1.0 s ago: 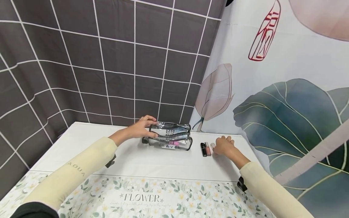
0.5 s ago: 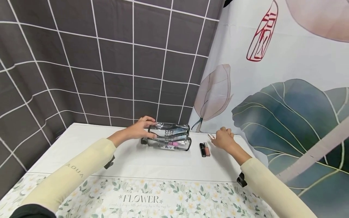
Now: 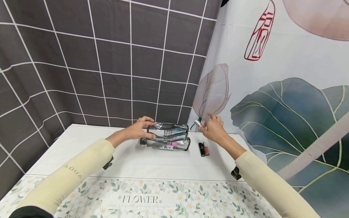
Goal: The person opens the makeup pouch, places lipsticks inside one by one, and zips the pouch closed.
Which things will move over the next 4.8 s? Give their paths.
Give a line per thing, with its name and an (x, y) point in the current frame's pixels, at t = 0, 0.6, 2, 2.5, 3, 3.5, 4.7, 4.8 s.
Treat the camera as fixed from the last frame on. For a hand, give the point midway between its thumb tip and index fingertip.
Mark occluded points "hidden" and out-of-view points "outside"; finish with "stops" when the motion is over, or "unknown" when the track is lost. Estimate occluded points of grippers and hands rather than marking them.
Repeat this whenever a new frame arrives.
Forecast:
silver and white lipstick: (198, 124) (176, 123) (158, 126) hidden hidden hidden hidden hidden
pink lipstick with silver cap: (206, 149) (206, 149) (206, 149) (206, 149) (206, 149) (208, 152) (199, 127) (197, 125)
right hand: (206, 129) (183, 128) (162, 131) (171, 122) (201, 132) (210, 149) (205, 133) (203, 131)

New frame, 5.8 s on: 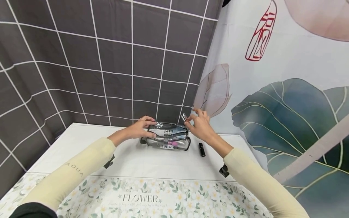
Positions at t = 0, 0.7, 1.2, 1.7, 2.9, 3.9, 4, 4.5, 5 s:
pink lipstick with silver cap: (185, 118) (176, 123) (177, 128) hidden hidden hidden hidden hidden hidden
black lipstick: (202, 150) (202, 150) (202, 150) (202, 150) (202, 150) (200, 145) (199, 143) (199, 132) (195, 123)
right hand: (189, 123) (182, 128) (180, 130) (181, 127) (204, 142) (203, 148) (203, 147) (203, 136) (198, 128)

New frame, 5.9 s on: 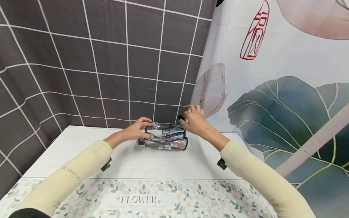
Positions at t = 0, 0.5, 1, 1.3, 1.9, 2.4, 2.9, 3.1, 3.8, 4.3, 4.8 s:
black lipstick: (182, 118) (175, 119) (171, 124) (174, 126) hidden hidden hidden hidden hidden hidden hidden
left hand: (155, 131) (154, 131) (155, 131) (155, 131) (155, 131) (156, 129) (169, 132) (171, 133) (172, 134) (168, 135) (168, 135)
right hand: (184, 122) (178, 123) (175, 127) (176, 129) (182, 126) (192, 128) (191, 140) (190, 141) (192, 142) (193, 138) (193, 131)

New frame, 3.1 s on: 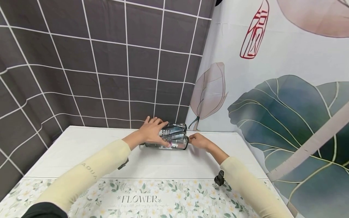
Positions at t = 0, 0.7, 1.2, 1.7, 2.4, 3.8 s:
right hand: (190, 141) (192, 142) (194, 137) (193, 131) (181, 130) (174, 131)

